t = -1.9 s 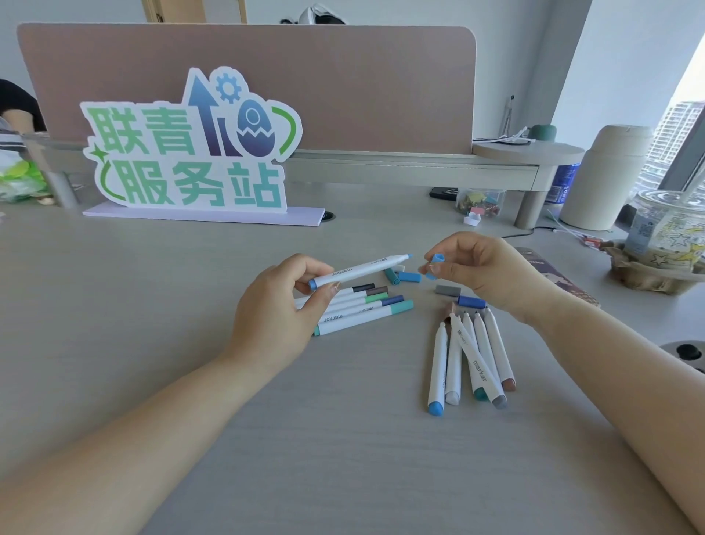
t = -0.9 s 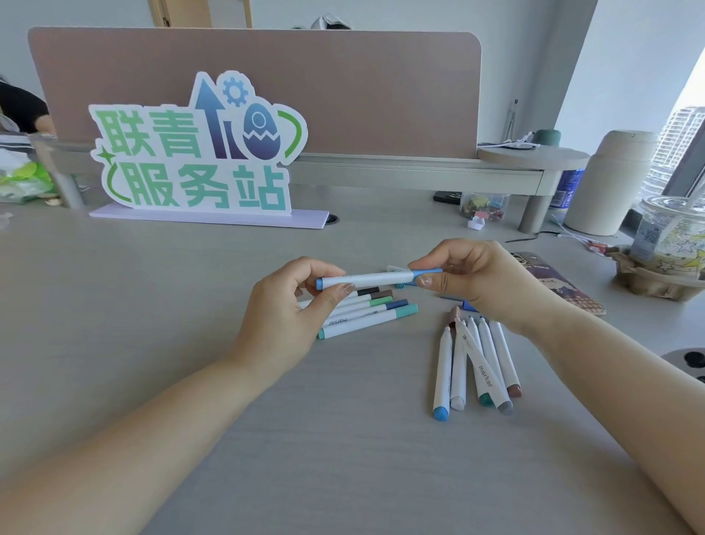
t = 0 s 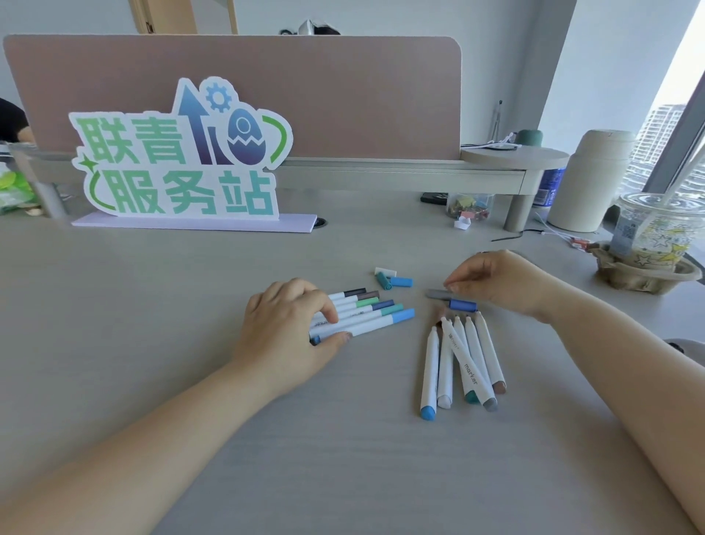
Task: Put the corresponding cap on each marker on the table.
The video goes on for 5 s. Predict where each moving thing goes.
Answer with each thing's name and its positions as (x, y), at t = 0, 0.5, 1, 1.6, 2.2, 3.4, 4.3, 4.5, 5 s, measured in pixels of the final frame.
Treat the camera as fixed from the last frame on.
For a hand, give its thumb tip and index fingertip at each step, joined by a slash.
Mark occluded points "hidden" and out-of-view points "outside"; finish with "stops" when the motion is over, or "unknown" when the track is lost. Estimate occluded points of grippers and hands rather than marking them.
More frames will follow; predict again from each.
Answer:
light blue marker: (365, 327) (380, 329) stops
gray marker: (469, 364) (469, 364) (452, 359) (432, 353) (428, 343) (422, 304) (425, 306) (426, 305) (431, 312)
gray cap: (438, 293) (433, 295) (483, 289) (479, 317) (477, 314) (490, 311) (495, 310) (497, 309) (490, 311)
sky blue marker: (430, 373) (430, 373) (424, 369) (415, 364) (393, 351) (385, 356) stops
left hand: (350, 332)/(334, 323) (385, 350)/(390, 330) (479, 395)/(494, 361) (461, 410)/(435, 343) (410, 366)/(404, 361) (382, 306)/(393, 297) (390, 310)/(397, 299) (394, 311)/(396, 299) (403, 314)/(399, 316)
right hand: (448, 286)/(443, 285) (442, 295)/(438, 294) (484, 292)/(482, 285) (479, 323)/(476, 307) (478, 319)/(475, 301) (481, 314)/(469, 284) (486, 316)/(476, 307) (489, 315)/(476, 307) (494, 309)/(476, 309)

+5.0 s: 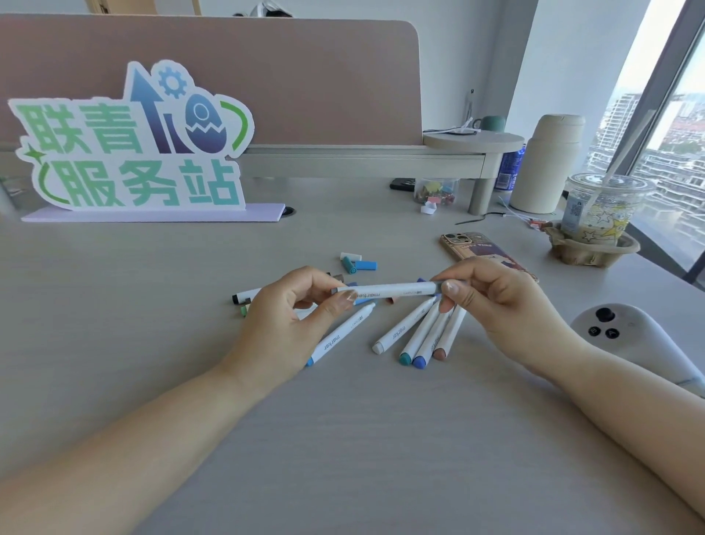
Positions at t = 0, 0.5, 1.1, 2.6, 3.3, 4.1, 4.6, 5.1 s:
gray marker: (388, 290) (382, 307) (374, 312) (350, 321) stops
gray cap: (444, 287) (424, 290) (400, 293) (391, 302) stops
white marker: (404, 325) (404, 325) (404, 325) (292, 241) (324, 256) (344, 276) (353, 293) (359, 333)
white cap: (350, 256) (350, 256) (350, 256) (359, 236) (404, 257) (403, 274) (407, 284) (407, 316)
sky blue marker: (340, 334) (340, 334) (340, 334) (340, 334) (340, 334) (340, 334) (328, 320) (317, 309)
sky blue cap: (366, 265) (366, 265) (366, 265) (366, 265) (366, 265) hidden hidden (408, 277)
left hand: (357, 291)/(353, 294) (360, 310)/(340, 323) (378, 343)/(394, 333) (271, 257)/(263, 251) (286, 262)/(287, 254) (314, 282)/(310, 278) (336, 308)/(323, 301) (315, 323)/(307, 318)
right hand: (444, 283)/(429, 285) (454, 264)/(442, 261) (454, 276)/(441, 275) (365, 236)/(369, 238) (409, 257)/(402, 252) (400, 271)/(390, 266) (406, 282)/(395, 280) (418, 281)/(410, 281)

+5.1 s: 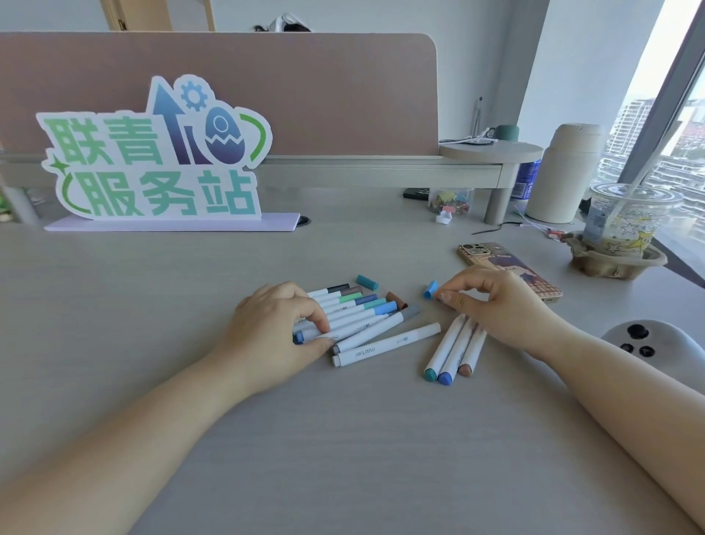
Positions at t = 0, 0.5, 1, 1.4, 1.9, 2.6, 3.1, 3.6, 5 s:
sky blue marker: (339, 322) (353, 297) (325, 278) (341, 288) (344, 289) (352, 292) (350, 311) hidden (334, 328)
sky blue cap: (431, 290) (432, 290) (431, 289) (422, 299) (421, 279) (418, 286) (402, 300) (390, 314) (390, 314)
teal marker: (445, 345) (445, 345) (445, 345) (445, 345) (445, 345) (445, 345) (445, 345) (445, 345) (329, 277)
left hand: (337, 337)/(330, 332) (333, 304)/(328, 300) (314, 288)/(307, 285) (329, 295)/(325, 291) (330, 296)/(325, 288) (341, 297)/(337, 294) (343, 320)/(330, 320) (407, 358)/(406, 330) (297, 285)/(297, 285)
right hand: (440, 294)/(432, 293) (450, 283)/(436, 279) (432, 287)/(429, 267) (429, 292)/(424, 289) (424, 278)/(414, 268) (408, 284)/(398, 285) (407, 292)/(397, 288) (467, 269)/(461, 270) (366, 279)/(369, 278)

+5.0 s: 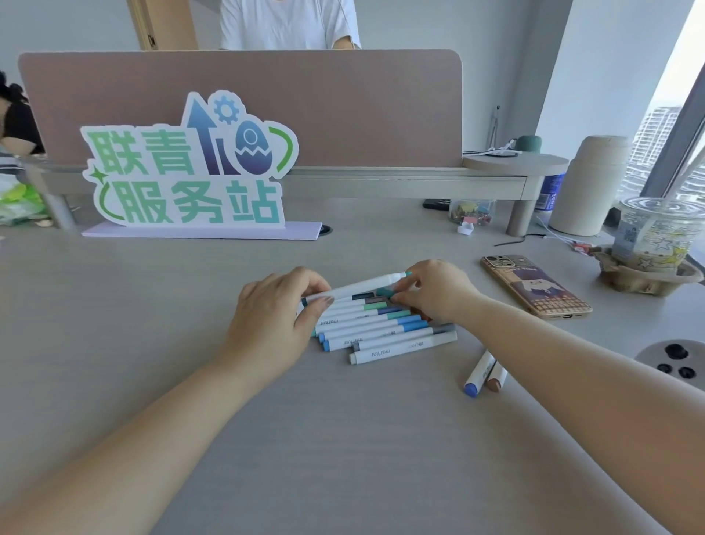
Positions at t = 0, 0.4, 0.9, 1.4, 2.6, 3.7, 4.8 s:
teal marker: (357, 288) (356, 295) (358, 292) (366, 303) (378, 303) hidden (395, 357)
teal cap: (386, 292) (420, 294) (441, 292) (427, 305) (439, 299) (446, 344) (446, 344)
dark blue marker: (483, 370) (483, 370) (483, 370) (483, 370) (483, 370) (483, 370) (423, 313)
dark blue cap: hidden hidden hidden hidden hidden (479, 318) (485, 279)
left hand: (328, 295)/(327, 295) (335, 296)/(334, 295) (338, 300)/(335, 292) (354, 304)/(350, 295) (362, 308)/(357, 305) (484, 403)/(462, 381) (390, 307)/(396, 302)
right hand: (390, 290)/(393, 289) (428, 298)/(426, 292) (443, 300)/(447, 289) (433, 303)/(426, 289) (442, 296)/(437, 291) (484, 316)/(487, 317) (492, 285)/(493, 276)

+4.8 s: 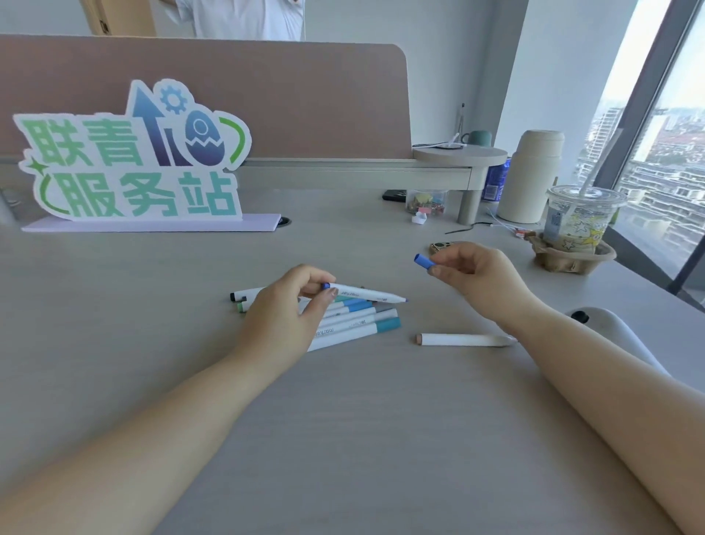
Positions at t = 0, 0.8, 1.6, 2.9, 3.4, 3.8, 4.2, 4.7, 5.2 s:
dark blue marker: (365, 293) (352, 271) (364, 284) (380, 335) stops
dark blue cap: (424, 261) (411, 270) (415, 284) (425, 323) stops
brown marker: (465, 340) (465, 340) (465, 340) (288, 270) (280, 274) (287, 279) (292, 282) (292, 281) (292, 287)
brown cap: (368, 295) (368, 295) (368, 295) (368, 295) (366, 295) (389, 293) (377, 279) (355, 271) (345, 283)
left hand: (332, 288)/(337, 284) (317, 268)/(321, 262) (344, 287)/(342, 287) (257, 288)/(258, 287) (257, 286)/(258, 280) (263, 289)/(264, 282) stops
right hand: (430, 266)/(430, 258) (418, 270)/(410, 264) (417, 284)/(408, 278) (386, 284)/(377, 279) (360, 293)/(367, 290) (383, 296)/(388, 285) (380, 283)/(380, 281) (356, 277)/(350, 271) (344, 284)/(336, 281)

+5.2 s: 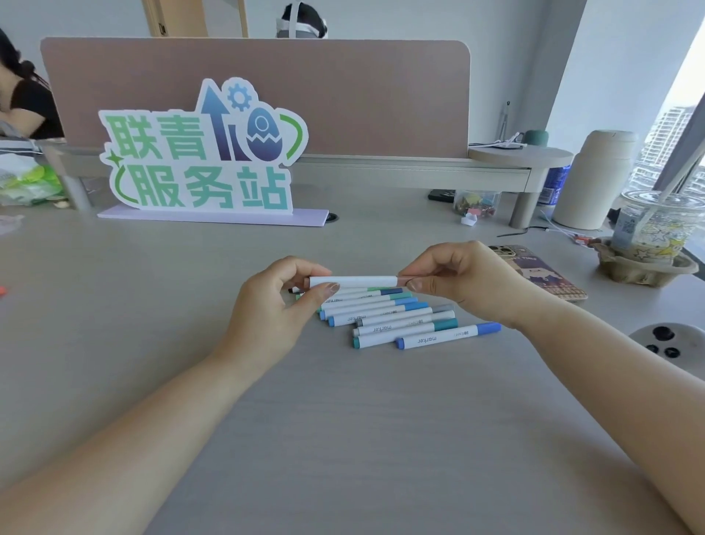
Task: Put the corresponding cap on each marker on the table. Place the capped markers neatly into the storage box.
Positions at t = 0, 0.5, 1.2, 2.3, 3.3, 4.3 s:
brown marker: (356, 282) (356, 287) (438, 344) hidden hidden hidden
brown cap: (409, 281) (409, 285) (485, 332) hidden hidden hidden
clear plastic storage box: hidden hidden hidden outside outside (67, 217)
left hand: (333, 283)/(334, 277) (337, 289)/(334, 283) (342, 301)/(320, 271) outside outside (90, 242)/(99, 249)
right hand: (407, 282)/(399, 279) (407, 282)/(399, 282) (479, 337)/(467, 302) (156, 309)/(160, 278) outside (223, 253)/(224, 257)

